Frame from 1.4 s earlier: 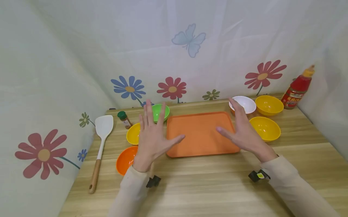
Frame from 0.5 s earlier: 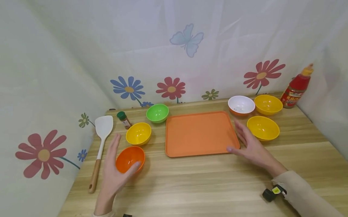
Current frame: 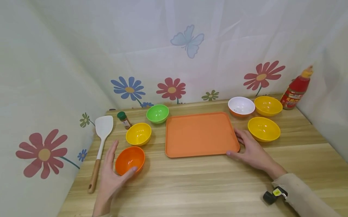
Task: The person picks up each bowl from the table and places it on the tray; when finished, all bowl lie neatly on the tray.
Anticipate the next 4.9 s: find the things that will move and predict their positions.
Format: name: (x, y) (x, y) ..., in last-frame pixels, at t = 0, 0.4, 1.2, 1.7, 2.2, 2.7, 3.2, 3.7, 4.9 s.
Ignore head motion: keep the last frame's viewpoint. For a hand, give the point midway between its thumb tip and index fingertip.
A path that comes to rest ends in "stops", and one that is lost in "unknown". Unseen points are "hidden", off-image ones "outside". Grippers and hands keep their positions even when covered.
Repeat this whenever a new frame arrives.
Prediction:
orange bowl: (130, 162) (130, 162) (130, 161) (131, 152) (146, 136) (164, 123) (180, 116) (192, 110) (212, 109)
left hand: (126, 152) (128, 155) (128, 157) (130, 150) (144, 134) (161, 121) (177, 114) (188, 109) (206, 108)

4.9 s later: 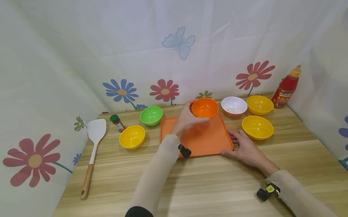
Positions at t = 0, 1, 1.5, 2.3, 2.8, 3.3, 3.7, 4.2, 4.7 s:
orange bowl: (205, 109) (213, 114) stops
left hand: (200, 108) (206, 114) (204, 112) (191, 100) (164, 97) (139, 107) (127, 118) (127, 128) (130, 133)

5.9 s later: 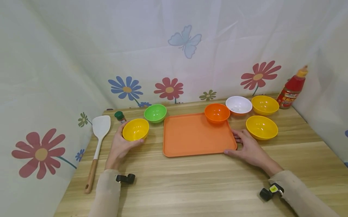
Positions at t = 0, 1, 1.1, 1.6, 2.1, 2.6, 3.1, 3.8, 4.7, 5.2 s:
small yellow bowl: (136, 130) (158, 113) (161, 111) (175, 106) (184, 107) (190, 110) (192, 115) stops
left hand: (133, 129) (155, 111) (158, 110) (172, 105) (180, 106) (185, 109) (188, 113) (188, 114) (183, 102) (169, 94)

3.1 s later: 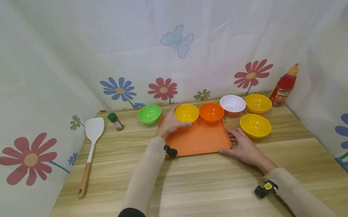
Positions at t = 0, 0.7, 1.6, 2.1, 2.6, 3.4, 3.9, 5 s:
left hand: (182, 113) (182, 114) (177, 102) (163, 95) (149, 93) (141, 104) (144, 109) (147, 115)

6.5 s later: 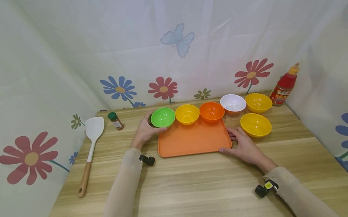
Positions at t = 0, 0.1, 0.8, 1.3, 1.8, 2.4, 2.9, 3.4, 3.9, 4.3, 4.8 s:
left hand: (159, 118) (159, 118) (161, 119) (158, 118) (152, 118) (151, 133) (159, 144) stops
right hand: (217, 137) (218, 137) (217, 138) (217, 137) (217, 137) (217, 137) (218, 137) (218, 137) (217, 137) (219, 136) (233, 121)

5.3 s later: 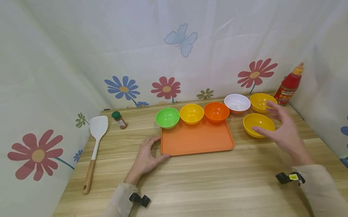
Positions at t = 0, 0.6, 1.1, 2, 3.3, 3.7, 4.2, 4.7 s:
large yellow bowl: (259, 125) (259, 125) (259, 126) (258, 124) (218, 115) (204, 117) (190, 119) (175, 126)
right hand: (254, 113) (258, 117) (255, 121) (254, 123) (215, 115) (201, 116) (188, 119) (175, 125)

